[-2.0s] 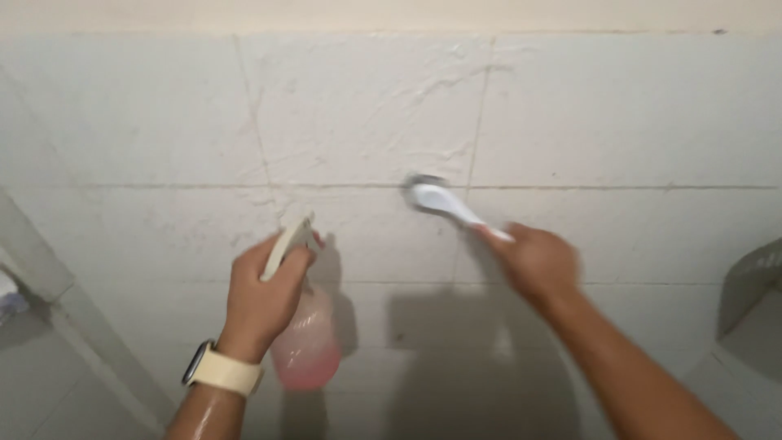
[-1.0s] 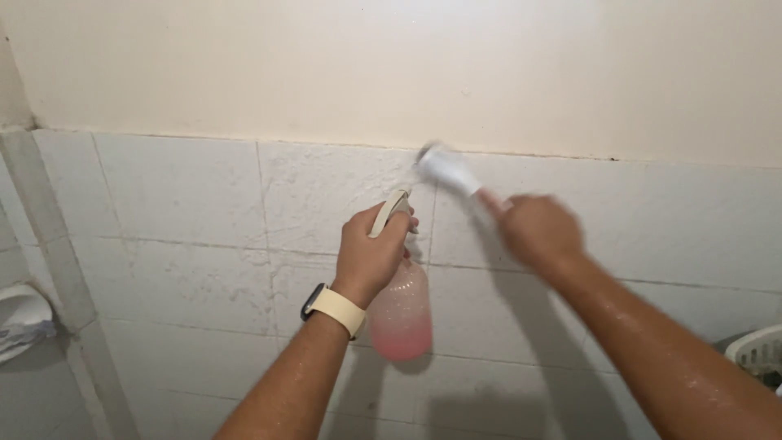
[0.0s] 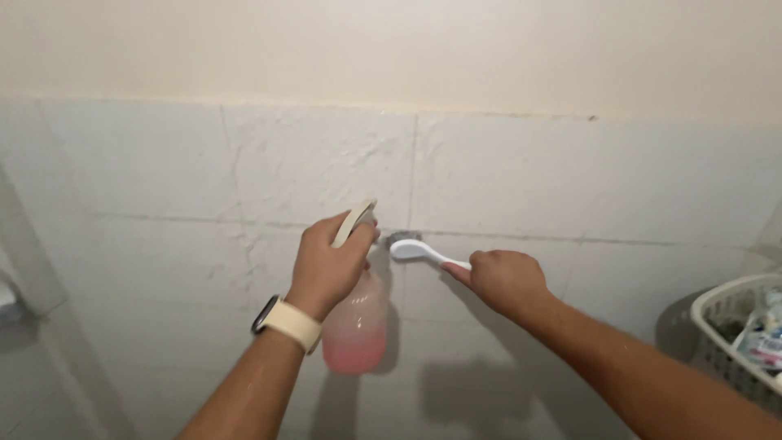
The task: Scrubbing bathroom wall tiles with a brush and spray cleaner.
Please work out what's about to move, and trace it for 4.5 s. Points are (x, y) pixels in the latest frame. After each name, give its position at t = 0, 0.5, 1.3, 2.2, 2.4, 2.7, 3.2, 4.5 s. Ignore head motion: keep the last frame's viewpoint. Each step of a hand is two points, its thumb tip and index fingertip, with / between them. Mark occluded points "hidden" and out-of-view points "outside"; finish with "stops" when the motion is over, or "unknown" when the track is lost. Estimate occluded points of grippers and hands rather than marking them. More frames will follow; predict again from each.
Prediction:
white scrub brush: (428, 254) (547, 122) (534, 113) (654, 151) (733, 152) (744, 148) (474, 117) (486, 231)
spray bottle with pink liquid: (356, 310) (382, 279) (399, 241) (472, 290) (480, 283) (498, 278) (428, 214) (438, 316)
left hand: (369, 228)/(378, 234) (392, 183)/(405, 195) (418, 148)/(418, 169) (500, 193)/(502, 212) (516, 182)/(520, 202) (536, 174)/(533, 199) (438, 103)/(443, 130) (468, 239)/(467, 241)
right hand: (451, 257)/(491, 272) (580, 126)/(614, 179) (558, 120)/(613, 161) (703, 160)/(749, 219) (754, 171)/outside (771, 155)/outside (501, 120)/(557, 165) (527, 255)/(548, 263)

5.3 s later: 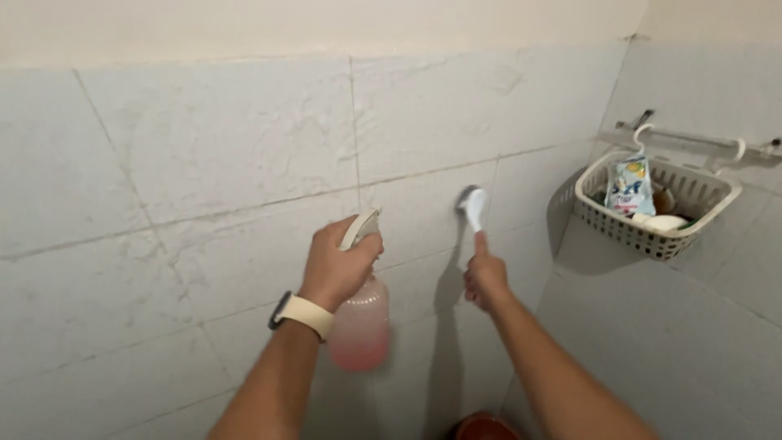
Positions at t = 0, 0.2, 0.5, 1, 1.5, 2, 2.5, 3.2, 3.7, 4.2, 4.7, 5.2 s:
white scrub brush: (474, 220) (467, 224) (363, 222) (366, 211) (491, 102) (533, 148) (532, 170) (524, 127) (491, 166) (482, 195) (522, 168) (556, 171)
spray bottle with pink liquid: (359, 312) (364, 318) (344, 326) (343, 319) (430, 256) (486, 224) (487, 223) (489, 217) (435, 222) (415, 219) (419, 248) (486, 230)
left hand: (373, 233)/(377, 242) (376, 247)/(381, 249) (336, 252)/(342, 248) (332, 248)/(334, 240) (437, 181)/(432, 183) (498, 150)/(489, 153) (510, 149)/(495, 145) (502, 143)/(494, 152) (447, 143)/(438, 148) (428, 139)/(423, 140) (444, 170)/(439, 170) (514, 153)/(512, 165)
right hand: (479, 230)/(474, 264) (472, 243)/(464, 279) (385, 250)/(389, 267) (401, 232)/(413, 256) (502, 132)/(504, 175) (543, 174)/(539, 216) (542, 196)/(538, 236) (545, 155)/(538, 188) (510, 192)/(505, 220) (507, 216)/(501, 240) (509, 198)/(497, 236) (572, 191)/(553, 219)

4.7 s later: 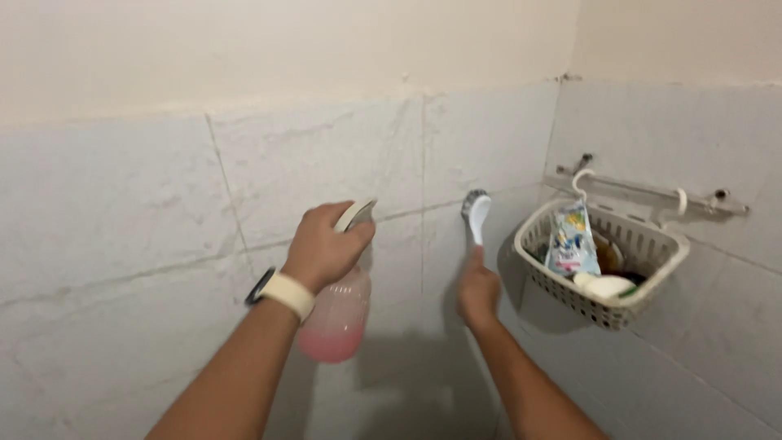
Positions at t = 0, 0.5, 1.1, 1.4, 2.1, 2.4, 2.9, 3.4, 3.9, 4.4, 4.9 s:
white scrub brush: (477, 222) (511, 227) (487, 198) (519, 134) (547, 112) (577, 80) (540, 135) (541, 191) (539, 158) (554, 201) (509, 225)
spray bottle with pink liquid: (337, 303) (408, 288) (398, 266) (352, 265) (443, 204) (472, 182) (426, 213) (405, 256) (399, 259) (393, 291) (377, 318)
left hand: (367, 223)/(368, 223) (436, 211)/(438, 222) (421, 176)/(423, 194) (373, 165)/(377, 180) (465, 117)/(465, 136) (488, 104)/(491, 117) (461, 131)/(456, 141) (438, 175)/(436, 182) (431, 179)/(430, 187) (425, 218)/(421, 222) (415, 253)/(419, 252)
right hand: (462, 251)/(451, 290) (527, 248)/(507, 276) (495, 229)/(487, 256) (525, 161)/(508, 204) (545, 136)/(550, 170) (578, 105)/(590, 127) (526, 156)/(521, 184) (523, 193)/(506, 217) (542, 172)/(510, 207) (544, 217)/(511, 234) (505, 250)/(486, 277)

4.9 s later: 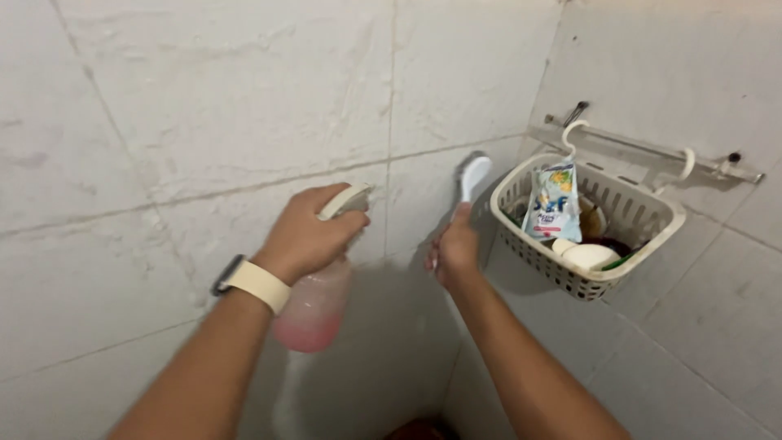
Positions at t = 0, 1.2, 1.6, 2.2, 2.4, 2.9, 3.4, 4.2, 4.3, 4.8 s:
white scrub brush: (469, 183) (486, 156) (494, 159) (398, 173) (389, 192) (407, 186) (463, 198) (381, 236) (389, 203) (382, 214)
spray bottle with pink liquid: (314, 293) (340, 274) (313, 289) (258, 300) (255, 313) (290, 327) (337, 325) (240, 349) (229, 351) (205, 349)
left hand: (359, 217)/(365, 216) (372, 184)/(376, 186) (342, 202)/(348, 203) (274, 219)/(287, 214) (273, 244)/(286, 232) (304, 257)/(319, 249) (348, 256)/(357, 255) (258, 266)/(274, 271) (249, 272)/(266, 273) (223, 278)/(241, 273)
right hand: (465, 211)/(443, 240) (478, 174)/(452, 194) (474, 175)/(452, 195) (408, 203)/(395, 229) (372, 240)/(371, 257) (417, 222)/(402, 246) (446, 225)/(435, 246) (383, 269)/(376, 286) (393, 238)/(382, 264) (386, 245)/(382, 283)

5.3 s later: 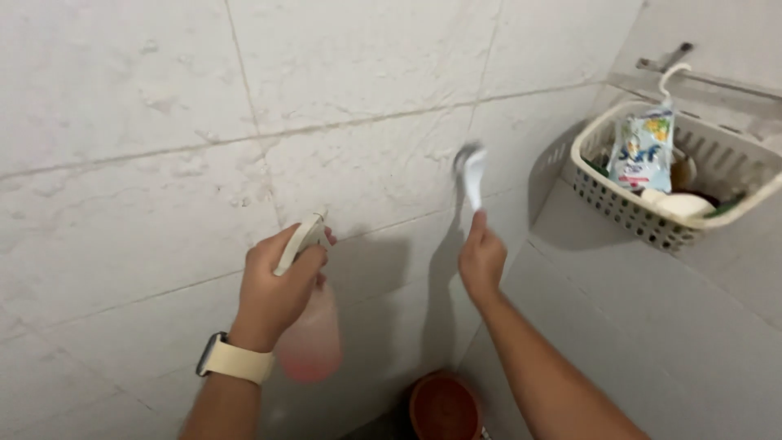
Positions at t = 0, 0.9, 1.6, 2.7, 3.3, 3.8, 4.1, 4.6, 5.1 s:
white scrub brush: (472, 182) (460, 216) (443, 218) (480, 200) (464, 216) (421, 205) (382, 233) (352, 230) (362, 224)
spray bottle with pink liquid: (308, 321) (372, 325) (334, 350) (280, 359) (278, 363) (287, 345) (271, 334) (252, 335) (250, 337)
left hand: (321, 246)/(334, 238) (369, 254)/(365, 249) (322, 288)/(318, 274) (266, 299)/(267, 279) (268, 299)/(268, 279) (275, 283)/(276, 263) (257, 275)/(262, 255) (240, 274)/(248, 252) (245, 273)/(255, 251)
right hand: (473, 215)/(463, 252) (462, 254)/(453, 278) (449, 247)/(444, 281) (485, 217)/(510, 245) (481, 224)/(496, 251) (446, 217)/(455, 239) (421, 252)/(428, 252) (389, 256)/(393, 267) (389, 263)/(389, 269)

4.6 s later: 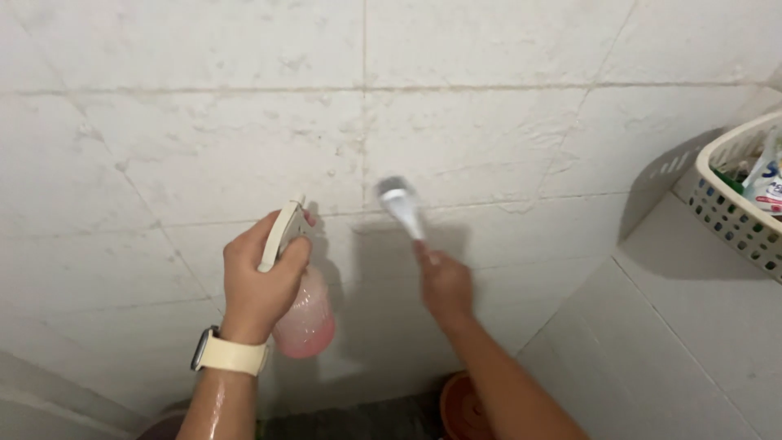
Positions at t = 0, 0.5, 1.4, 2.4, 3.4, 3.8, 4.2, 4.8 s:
white scrub brush: (404, 213) (415, 207) (452, 181) (486, 180) (531, 218) (544, 163) (607, 134) outside
spray bottle with pink liquid: (302, 301) (300, 302) (323, 317) (359, 308) (442, 300) (473, 300) (520, 305) (601, 291)
left hand: (297, 241)/(306, 220) (301, 240)/(313, 220) (338, 233)/(352, 229) (376, 217)/(386, 209) (467, 226)/(468, 212) (499, 225)/(500, 216) (556, 231)/(556, 224) (637, 217)/(643, 210)
right hand: (439, 243)/(441, 256) (438, 251)/(437, 257) (468, 212)/(473, 246) (499, 206)/(505, 243) (536, 239)/(525, 283) (546, 200)/(535, 244) (613, 177)/(584, 240) outside

